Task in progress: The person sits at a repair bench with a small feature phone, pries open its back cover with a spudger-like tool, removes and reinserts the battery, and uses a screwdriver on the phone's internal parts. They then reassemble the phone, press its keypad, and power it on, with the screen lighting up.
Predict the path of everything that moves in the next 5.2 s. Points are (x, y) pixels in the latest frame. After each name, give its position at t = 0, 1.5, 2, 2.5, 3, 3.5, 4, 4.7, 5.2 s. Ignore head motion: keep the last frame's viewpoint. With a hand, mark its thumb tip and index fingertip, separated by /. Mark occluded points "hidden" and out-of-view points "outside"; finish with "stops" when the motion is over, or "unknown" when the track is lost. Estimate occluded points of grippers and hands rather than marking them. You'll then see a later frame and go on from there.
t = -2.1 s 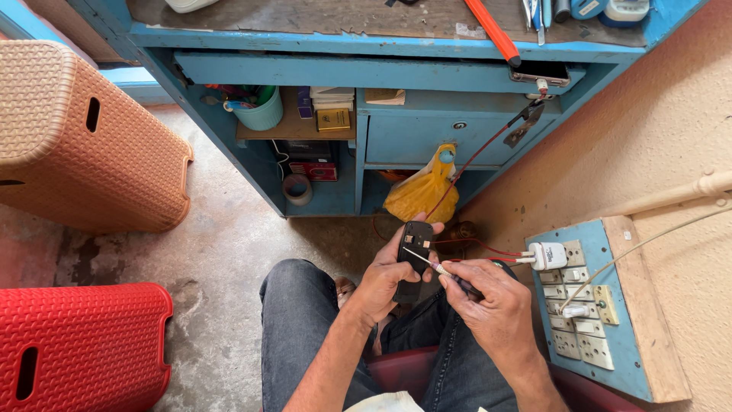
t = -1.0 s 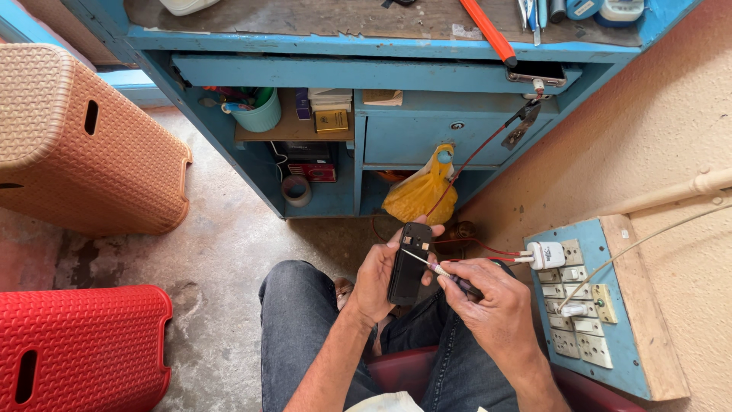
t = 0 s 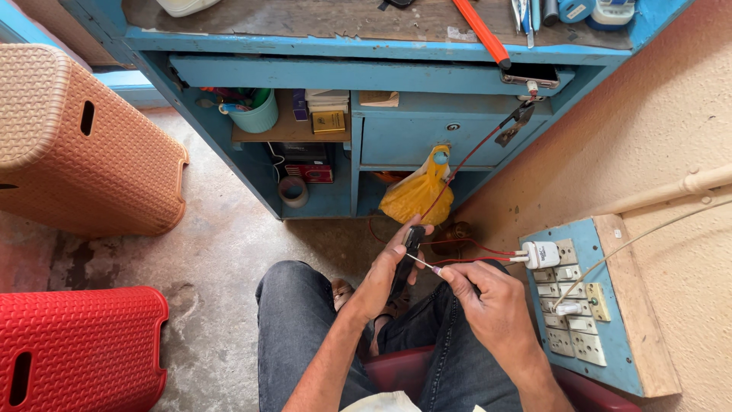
small feature phone: (406, 261) (404, 258) (404, 257) (403, 256) (399, 254) (400, 253) (399, 253) (399, 248) (377, 244)
small screwdriver: (441, 272) (439, 275) (440, 274) (439, 274) (434, 272) (435, 273) (434, 273) (433, 271) (466, 203)
left hand: (400, 246)/(416, 215) (397, 250)/(413, 215) (398, 249)/(413, 214) (397, 249)/(412, 213) (393, 248)/(406, 212) (392, 247)/(407, 212) (392, 247)/(407, 212) (397, 249)/(406, 212) (361, 225)/(381, 209)
right hand: (444, 276)/(449, 267) (436, 283)/(442, 270) (437, 277)/(441, 269) (434, 280)/(438, 272) (430, 277)/(432, 270) (433, 272)/(430, 270) (434, 271)/(430, 270) (428, 272)/(425, 268) (458, 213)/(460, 201)

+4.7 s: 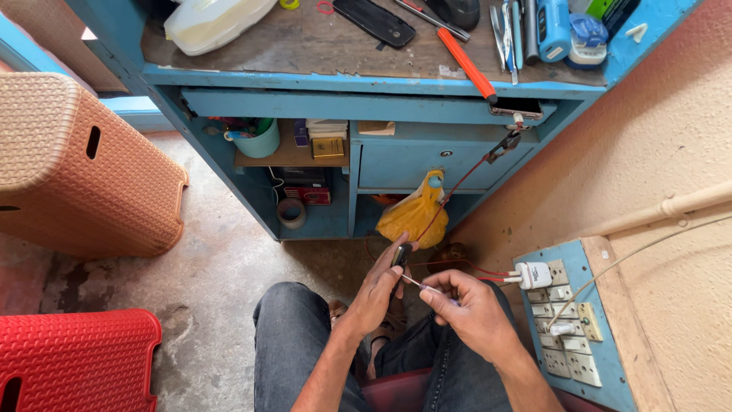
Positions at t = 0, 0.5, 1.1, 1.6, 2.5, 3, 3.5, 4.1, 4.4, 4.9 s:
small feature phone: (398, 269) (376, 265) (374, 257) (373, 257) (402, 273) (411, 296) (424, 298) (421, 297) (415, 286) (419, 284)
small screwdriver: (431, 291) (462, 225) (422, 45) (426, 45) (459, 269) (457, 297) (468, 289) (465, 289) stops
left hand: (396, 270)/(404, 233) (361, 246)/(380, 230) (358, 235)/(379, 232) (358, 236)/(380, 230) (401, 281)/(403, 233) (403, 284)/(419, 270) (414, 291)/(420, 276) (413, 289)/(418, 270) (410, 290)/(403, 248) (420, 296)/(410, 245)
right hand: (426, 292)/(423, 288) (454, 234)/(456, 222) (408, 57)/(422, 55) (417, 56)/(428, 52) (444, 272)/(440, 278) (445, 302)/(432, 304) (450, 296)/(439, 297) (447, 295)/(437, 298) (450, 289)/(439, 289) (445, 286)/(442, 285)

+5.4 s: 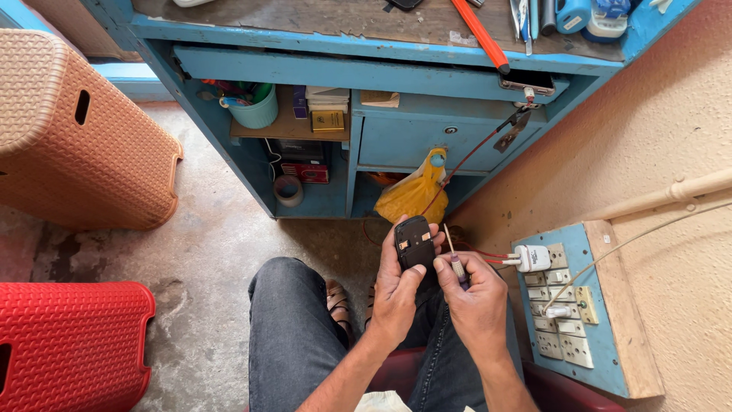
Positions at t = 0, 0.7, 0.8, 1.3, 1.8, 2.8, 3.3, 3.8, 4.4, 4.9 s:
small feature phone: (416, 254) (384, 243) (386, 244) (390, 245) (390, 246) (385, 241) (383, 239) (382, 239) (368, 224) (385, 223)
small screwdriver: (455, 262) (447, 274) (443, 275) (439, 274) (438, 274) (429, 272) (425, 270) (424, 269) (471, 151) outside
left hand: (418, 270)/(407, 216) (382, 247)/(374, 199) (385, 249)/(377, 200) (390, 255)/(383, 202) (391, 267)/(390, 207) (384, 262)/(386, 205) (382, 262)/(383, 203) (381, 261)/(379, 201) (373, 234)/(375, 212) (385, 234)/(385, 212)
right hand: (439, 262)/(443, 262) (448, 282)/(457, 268) (445, 283)/(451, 269) (441, 285)/(444, 269) (434, 284)/(444, 268) (427, 270)/(432, 269) (428, 267)/(426, 271) (425, 268)/(425, 268) (460, 161)/(462, 155) (411, 6)/outside

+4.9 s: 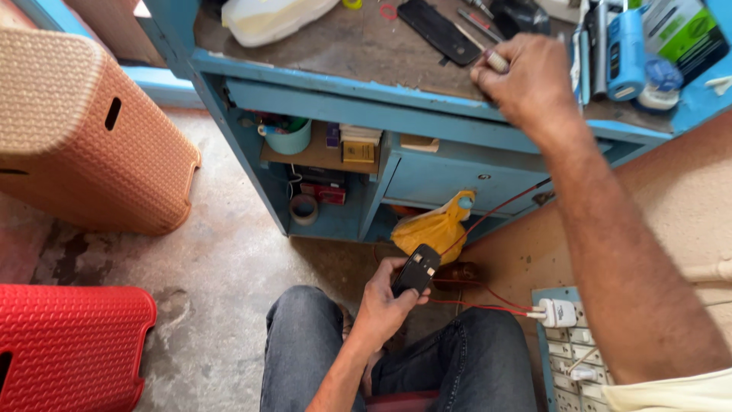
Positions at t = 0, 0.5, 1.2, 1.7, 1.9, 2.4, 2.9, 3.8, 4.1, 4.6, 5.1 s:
small feature phone: (415, 275) (432, 290) (434, 294) (436, 299) (440, 308) (447, 320) stops
small screwdriver: (494, 58) (475, 57) (476, 54) (526, 123) (481, 273) (477, 321) (478, 323) (479, 316) (480, 318) (480, 320) (473, 312)
left hand: (415, 287)/(416, 263) (434, 302)/(433, 279) (433, 306)/(435, 283) (434, 303)/(439, 286) (442, 310)/(448, 292) (460, 327)/(465, 305) (457, 333)/(460, 301) (461, 339)/(469, 308) (459, 333)/(467, 306) (459, 330)/(463, 304) (455, 335)/(463, 310)
right hand: (469, 68)/(482, 61) (473, 70)/(476, 63) (471, 71)/(477, 62) (519, 133)/(527, 154) (460, 279)/(466, 285) (458, 319)/(465, 312) (458, 321)/(464, 313) (460, 323)/(460, 315) (463, 319)/(462, 310) stops

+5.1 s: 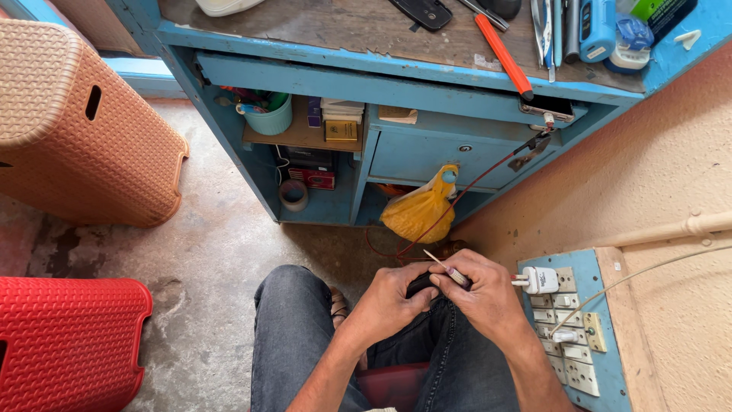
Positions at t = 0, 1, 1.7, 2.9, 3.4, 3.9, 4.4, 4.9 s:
small feature phone: (424, 282) (425, 261) (426, 252) (422, 241) (417, 238) (379, 240) (370, 233) (373, 238)
small screwdriver: (452, 271) (449, 282) (447, 287) (438, 282) (436, 276) (492, 45) (479, 39) (467, 34)
black phone back cover: (422, 10) (422, 10) (422, 10) (422, 10) (422, 10) (422, 10) outside (458, 44)
left hand: (434, 292)/(442, 269) (423, 268)/(427, 247) (418, 269)/(417, 240) (413, 263)/(413, 236) (409, 259)/(406, 233) (374, 246)/(377, 229) (348, 222)/(379, 205) (348, 222)/(387, 213)
right hand: (437, 279)/(437, 269) (457, 291)/(461, 279) (446, 299)/(456, 287) (446, 283)/(436, 285) (441, 280)/(434, 277) (483, 45)/(493, 33) (429, 32)/(437, 31) (559, 58)/(565, 67)

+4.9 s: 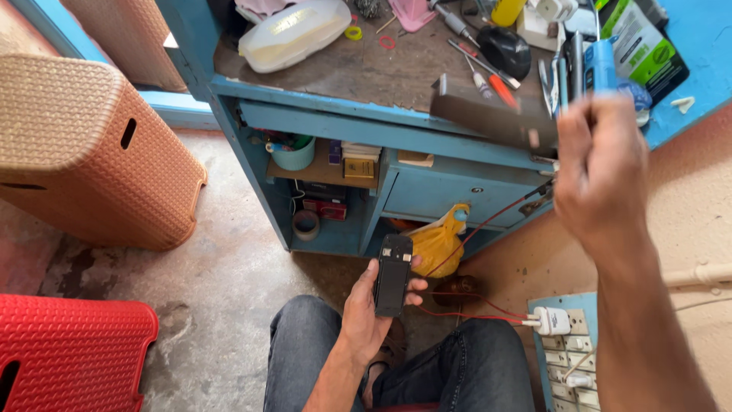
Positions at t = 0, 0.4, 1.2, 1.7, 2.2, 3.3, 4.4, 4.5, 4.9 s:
small feature phone: (392, 276) (440, 305) (482, 322) (491, 317) (478, 312) (433, 288) stops
black phone back cover: (492, 117) (463, 335) (493, 335) (502, 326) (492, 332) hidden hidden hidden hidden
left hand: (369, 259)/(405, 252) (445, 320)/(463, 299) (459, 336)/(461, 309) (465, 359)/(466, 298) (451, 325)/(458, 323) (424, 303)/(429, 295) stops
right hand: (574, 123)/(579, 130) (459, 277)/(469, 274) (510, 328)/(505, 299) (526, 312)/(517, 288) (506, 301)/(498, 296) (437, 321)/(431, 296) (433, 325)/(429, 296) stops

